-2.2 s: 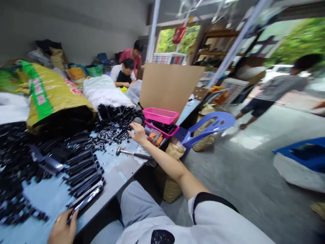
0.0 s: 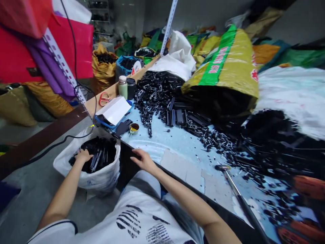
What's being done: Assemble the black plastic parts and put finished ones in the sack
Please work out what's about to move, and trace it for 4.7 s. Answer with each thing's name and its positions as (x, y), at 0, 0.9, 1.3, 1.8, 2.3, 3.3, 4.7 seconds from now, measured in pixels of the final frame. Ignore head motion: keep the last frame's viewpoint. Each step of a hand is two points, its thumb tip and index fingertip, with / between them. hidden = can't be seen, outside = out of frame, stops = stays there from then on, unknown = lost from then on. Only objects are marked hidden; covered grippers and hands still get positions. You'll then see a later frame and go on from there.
long black plastic channel: hidden (178, 113) (199, 171) (195, 167) (205, 175) (216, 164) (191, 163)
short black plastic bracket: hidden (160, 128) (173, 146) (189, 155) (202, 162) (216, 161) (196, 180)
left hand: (98, 154)/(90, 153) (159, 132)/(158, 129) (173, 146)/(174, 145) (190, 158)/(191, 153) (199, 164)/(202, 159) (212, 162)/(218, 156) (210, 173)/(206, 176)
right hand: (131, 158)/(131, 150) (178, 118)/(180, 118) (212, 171)/(206, 165) (203, 157)/(194, 149) (207, 163)/(201, 153) (214, 165)/(216, 153) (206, 187)/(206, 177)

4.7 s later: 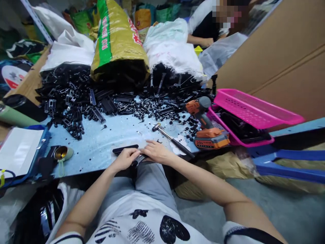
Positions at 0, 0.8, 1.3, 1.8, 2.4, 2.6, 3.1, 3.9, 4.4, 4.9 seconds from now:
long black plastic channel: (125, 149) (123, 150) (121, 151) (126, 148) (126, 148) (126, 149) (128, 149) (130, 147) (141, 189) (119, 127)
short black plastic bracket: (134, 162) hidden hidden (122, 157) (122, 157) (122, 157) hidden hidden hidden hidden
thin black plastic arm: (142, 157) (143, 153) (139, 150) (143, 149) (143, 149) (143, 149) (140, 149) (141, 150) (145, 187) hidden
left hand: (138, 149)/(140, 151) (141, 159)/(137, 145) (138, 155)/(134, 147) (108, 126)/(109, 126) (111, 149)/(114, 147) (114, 150)/(117, 146) (132, 156)/(133, 146) (135, 152)/(130, 147) (120, 192)/(136, 175) (118, 121)/(113, 117)
right hand: (143, 161)/(142, 150) (143, 156)/(147, 152) (140, 151)/(143, 148) (144, 124)/(143, 122) (141, 141)/(141, 141) (140, 144)/(140, 145) (140, 152)/(135, 145) (142, 151)/(146, 145) (145, 165)/(132, 162) (125, 101)/(125, 100)

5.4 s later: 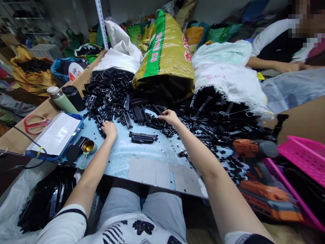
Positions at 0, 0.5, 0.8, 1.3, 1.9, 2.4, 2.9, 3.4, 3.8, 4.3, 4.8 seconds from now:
long black plastic channel: (159, 110) (157, 164) (158, 158) (163, 169) (154, 164) (153, 171) (153, 171) (161, 172) (157, 172) (148, 167) (149, 166)
short black plastic bracket: (103, 129) (136, 153) (142, 161) (154, 165) (148, 162) (141, 179) (142, 181) hidden hidden hidden hidden
thin black plastic arm: hidden hidden hidden hidden hidden hidden (220, 121) (169, 179) (174, 174) (163, 183) (162, 181)
left hand: (111, 126)/(112, 125) (138, 156)/(136, 151) (145, 164)/(143, 157) (153, 170)/(155, 160) (146, 164)/(147, 157) (140, 170)/(135, 159) (142, 172)/(138, 162) (153, 164)/(154, 165) (155, 173)/(158, 169) (154, 170)/(156, 166) (155, 169)/(158, 165)
right hand: (158, 118)/(163, 115) (163, 162)/(165, 155) (158, 154)/(159, 148) (160, 172)/(156, 157) (156, 167)/(154, 154) (204, 127)/(204, 126) (216, 122)/(216, 118) (169, 184)/(165, 176) (176, 183)/(178, 178) (169, 189)/(171, 181) (167, 186)/(170, 180)

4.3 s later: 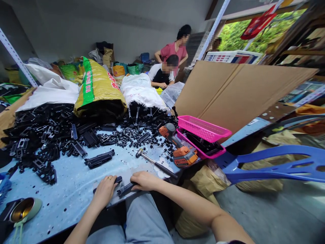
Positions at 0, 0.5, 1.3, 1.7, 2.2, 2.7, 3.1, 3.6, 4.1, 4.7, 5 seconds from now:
small hammer with black grip: (155, 163) (155, 163) (155, 163) (155, 163) (155, 163) (155, 163) (155, 163) (155, 163) (155, 163) (150, 162) (148, 151)
long black plastic channel: (111, 183) (111, 182) (108, 183) (107, 186) (107, 186) (110, 181) (108, 181) (106, 180) (101, 181) stops
short black plastic bracket: hidden hidden hidden hidden hidden hidden (110, 198) (103, 196) hidden hidden hidden
thin black plastic arm: (127, 188) (126, 188) (128, 183) (126, 186) (125, 183) (127, 179) (125, 177) (127, 166) (119, 175) (124, 175) (124, 174)
left hand: (116, 182)/(118, 178) (117, 181)/(119, 176) (123, 186)/(119, 176) (125, 195)/(118, 178) (124, 190)/(118, 175) (124, 183)/(120, 174) (110, 197)/(106, 177) (106, 196)/(103, 189) (94, 182)/(96, 175) (146, 194)/(135, 172) (146, 196)/(134, 172)
right hand: (132, 190)/(133, 183) (131, 189)/(132, 182) (128, 186)/(131, 181) (129, 188)/(133, 183) (128, 184)/(132, 180) (128, 182)/(132, 176) (125, 178)/(129, 176) (127, 169)/(133, 171) (120, 174)/(125, 176) (150, 164)/(155, 163) (148, 165)/(146, 171)

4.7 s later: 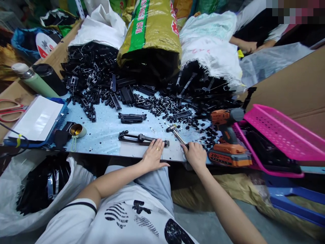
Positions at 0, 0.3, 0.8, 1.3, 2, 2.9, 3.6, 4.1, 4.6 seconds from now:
small hammer with black grip: (183, 141) (196, 129) (182, 141) (185, 140) stops
long black plastic channel: (131, 138) (131, 136) (131, 138) (131, 141) (134, 141) (134, 141) (134, 141) (134, 141) (142, 143)
thin black plastic arm: (153, 141) (154, 140) (158, 141) (154, 143) (160, 140) (157, 140) (156, 139) (158, 141) (162, 148)
left hand: (169, 165)/(165, 143) (168, 166)/(163, 142) (143, 139)/(139, 134) (144, 147)/(142, 135) (146, 147)/(146, 136) (146, 146)/(145, 136) (147, 147)/(145, 137) (150, 148)/(148, 138) (156, 112)/(158, 112)
right hand: (184, 143)/(189, 144) (191, 145)/(181, 148) (174, 141)/(176, 138) (151, 144)/(153, 142) (154, 142)/(157, 142) (153, 141)/(156, 139) (153, 143)/(156, 141) (154, 145)/(158, 143) (171, 132)/(170, 130)

